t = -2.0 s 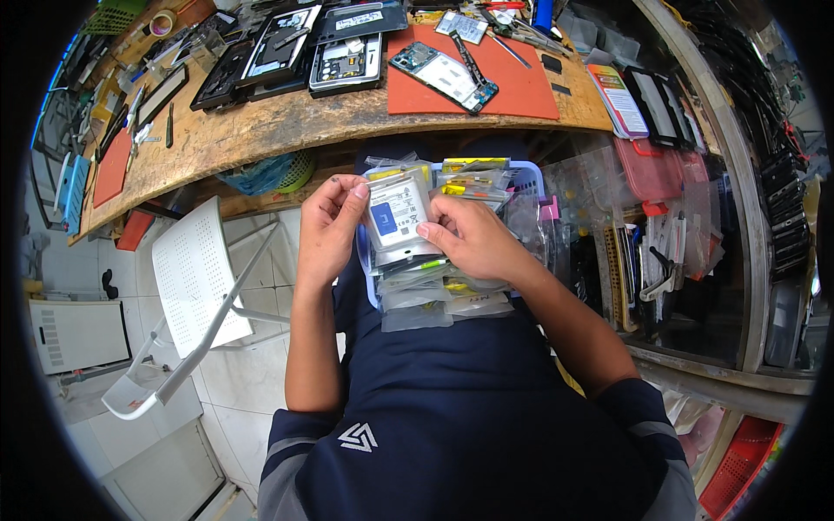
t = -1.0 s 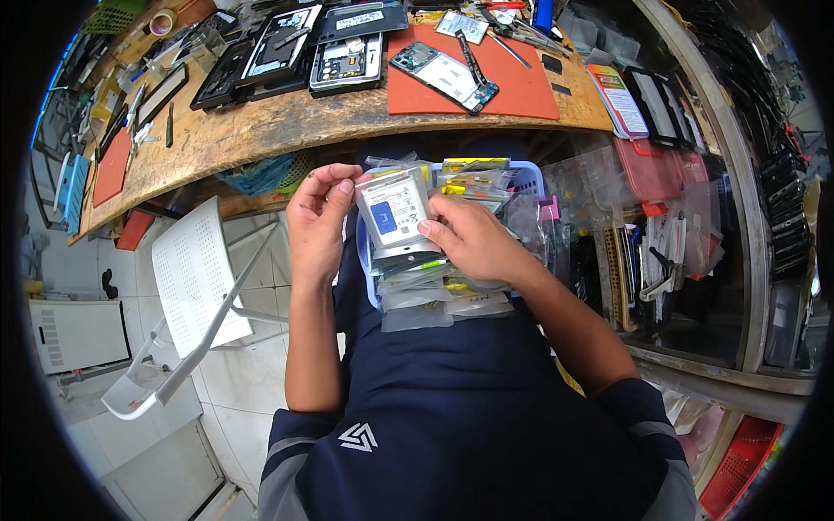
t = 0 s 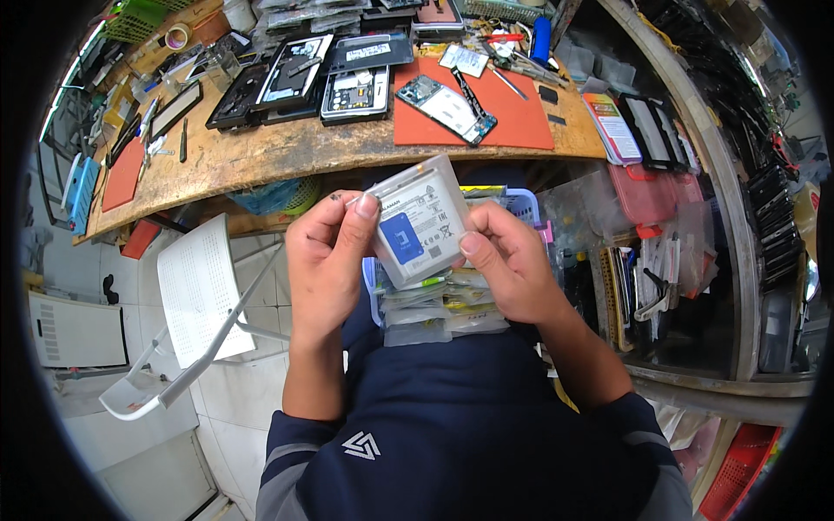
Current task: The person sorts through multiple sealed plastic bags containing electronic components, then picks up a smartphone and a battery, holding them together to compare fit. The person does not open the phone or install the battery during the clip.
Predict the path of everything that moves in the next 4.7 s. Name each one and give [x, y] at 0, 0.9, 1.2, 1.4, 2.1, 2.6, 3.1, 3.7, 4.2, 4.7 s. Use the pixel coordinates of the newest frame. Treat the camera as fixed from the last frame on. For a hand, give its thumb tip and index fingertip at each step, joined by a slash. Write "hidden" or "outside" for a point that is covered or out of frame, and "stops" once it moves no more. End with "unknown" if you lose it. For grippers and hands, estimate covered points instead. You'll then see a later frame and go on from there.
bagged battery with blue label: [421, 223] [423, 224] [414, 207] [418, 256] hidden hidden hidden hidden hidden hidden
blue plastic basket of bagged parts: [453, 264] [453, 264] [453, 264] [453, 264] [453, 264] [453, 264] [453, 264] [435, 253] [455, 255] [755, 433]
antistatic bag with yellow warning strip: hidden hidden hidden [408, 211] [408, 211] [406, 219] [404, 267] [376, 256] hidden hidden
clear bag with small component: hidden hidden [407, 232] [407, 232] [411, 236] [408, 258] hidden hidden hidden hidden
left hand: [365, 202]/[384, 208] [371, 201]/[390, 211] [388, 208]/[390, 199] [404, 265]/[404, 258] [378, 226]/[379, 227] [369, 199]/[368, 193] [365, 176]/[366, 182] [323, 268]/[331, 256] [362, 198]/[382, 192] [789, 221]/[786, 231]
right hand: [461, 238]/[461, 247] [463, 243]/[465, 251] [470, 204]/[464, 189] [455, 207]/[445, 199] [445, 224]/[440, 203] [436, 220]/[431, 203] [446, 265]/[432, 263] [563, 237]/[564, 233] [525, 284]/[536, 280] unknown

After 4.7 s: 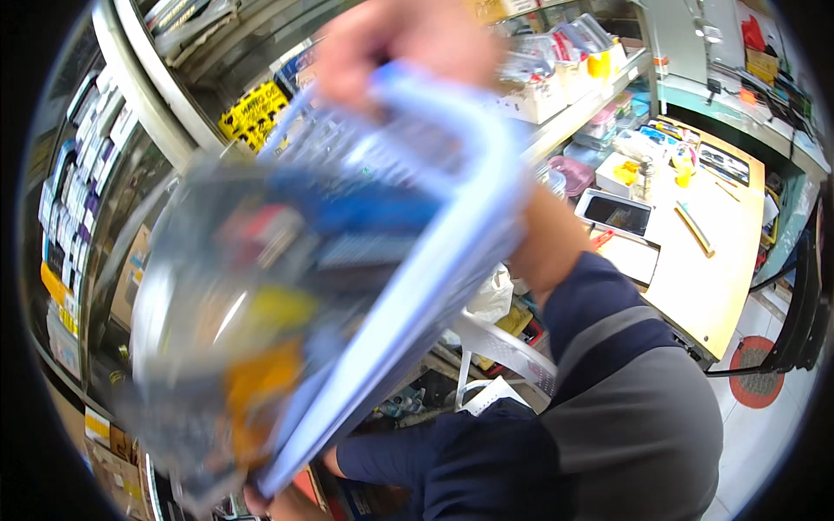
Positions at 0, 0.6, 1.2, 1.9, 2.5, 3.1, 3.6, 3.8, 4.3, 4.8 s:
blue plastic basket of bagged parts: [332, 287] [534, 97] hidden hidden hidden hidden hidden hidden hidden hidden
left hand: [221, 379]/[231, 350] [431, 298]/[433, 247] outside outside outside outside outside outside [420, 518]/[406, 520] unknown
right hand: [306, 74]/[299, 18] [622, 22]/[612, 54] [417, 389]/[413, 388] [463, 391]/[465, 388] [401, 437]/[405, 437] [393, 447]/[397, 447] [383, 416]/[386, 418] [381, 482]/[376, 484] [405, 496]/[401, 505] [228, 508]/[230, 501]

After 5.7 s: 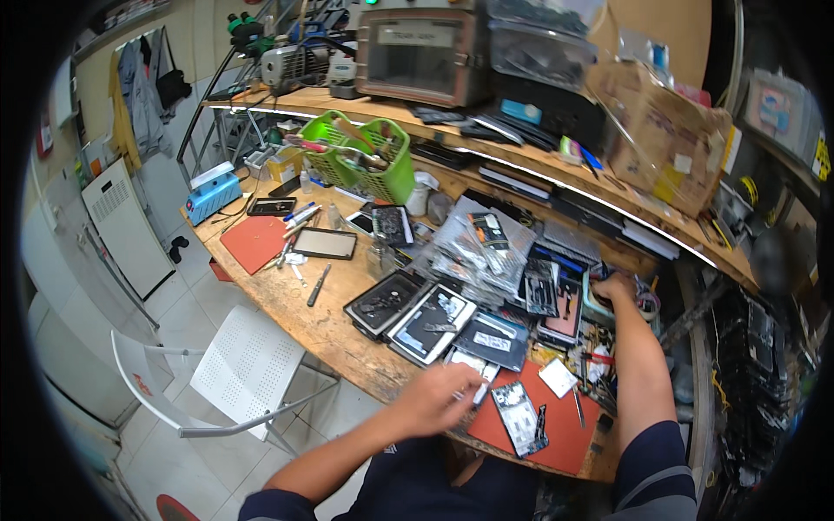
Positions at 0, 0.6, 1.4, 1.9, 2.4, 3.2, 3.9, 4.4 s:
black smartphone in reddish case: hidden hidden [550, 320] [556, 322] [563, 329] [555, 318] [570, 342] [564, 331]
left hand: [465, 390]/[473, 381] [582, 314]/[587, 312] [540, 303]/[544, 300] [545, 303]/[550, 299] [553, 312]/[559, 309] [543, 301]/[548, 297] [564, 324]/[566, 322] [551, 309]/[555, 321]
right hand: [587, 282]/[611, 274] [612, 289]/[623, 294] [542, 360]/[585, 310] [554, 358]/[587, 308] [577, 336]/[581, 321] [556, 360]/[575, 314] [587, 333]/[587, 328] [565, 349]/[583, 319]

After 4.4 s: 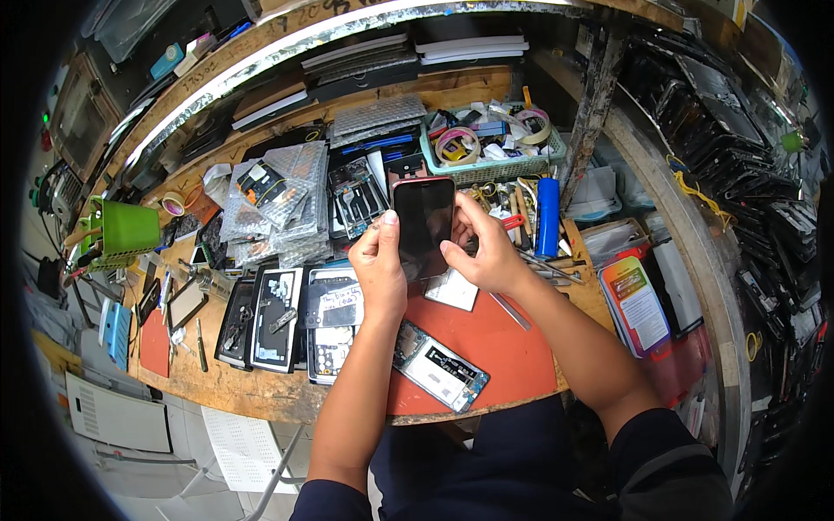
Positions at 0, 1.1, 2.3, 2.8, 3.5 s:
black smartphone in reddish case: [425, 229] [405, 226] [411, 223] [408, 224] [428, 227]
left hand: [387, 216]/[406, 224] [365, 210]/[385, 226] [373, 212]/[394, 213] [369, 213]/[390, 212] [394, 218]/[410, 216]
right hand: [443, 248]/[442, 198] [441, 265]/[425, 206] [445, 269]/[433, 203] [441, 270]/[429, 207] [436, 247]/[446, 220]

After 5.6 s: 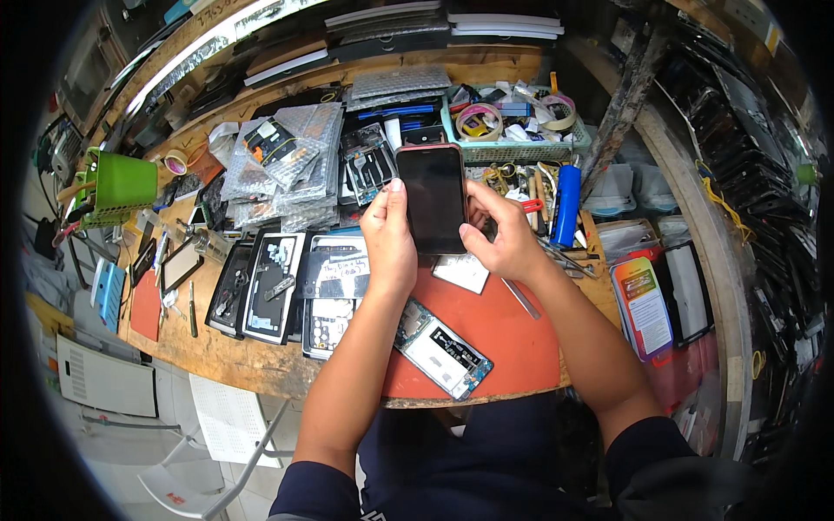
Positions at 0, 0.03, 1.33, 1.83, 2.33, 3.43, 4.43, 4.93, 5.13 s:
black smartphone in reddish case: [433, 199] [433, 200] [443, 201] stops
left hand: [393, 182]/[414, 191] [394, 181]/[416, 193] [407, 185]/[423, 188] stops
right hand: [463, 231]/[455, 186] [464, 228]/[455, 186] [471, 202]/[474, 197] [471, 204]/[476, 199] [464, 218]/[471, 187] [467, 215]/[469, 183] stops

